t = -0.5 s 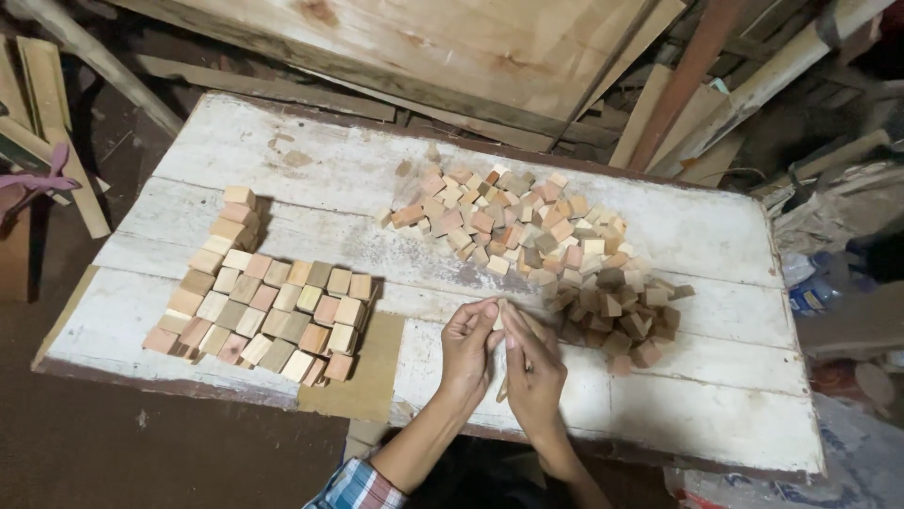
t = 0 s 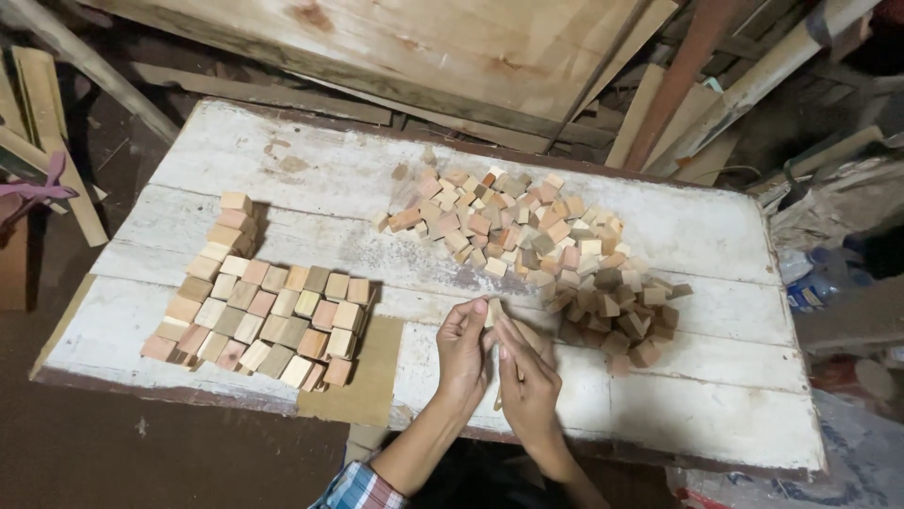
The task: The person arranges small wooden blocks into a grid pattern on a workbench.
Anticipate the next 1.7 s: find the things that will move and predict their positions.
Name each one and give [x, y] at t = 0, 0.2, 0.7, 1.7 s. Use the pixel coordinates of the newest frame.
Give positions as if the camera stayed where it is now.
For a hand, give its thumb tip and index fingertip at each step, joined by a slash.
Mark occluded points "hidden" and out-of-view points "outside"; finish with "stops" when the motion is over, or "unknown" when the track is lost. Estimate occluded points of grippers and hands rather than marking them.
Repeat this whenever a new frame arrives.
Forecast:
small pale wooden block: [492, 314] [493, 315] [494, 321] [509, 329]
folded piece of sandpaper: [514, 351] [514, 351] [510, 351] [529, 335]
left hand: [479, 308]/[487, 306] [482, 308]/[490, 309] [487, 312]/[492, 310] [520, 336]/[518, 306]
right hand: [500, 351]/[497, 324] [500, 345]/[497, 318] [501, 332]/[501, 307] [539, 319]/[539, 297]

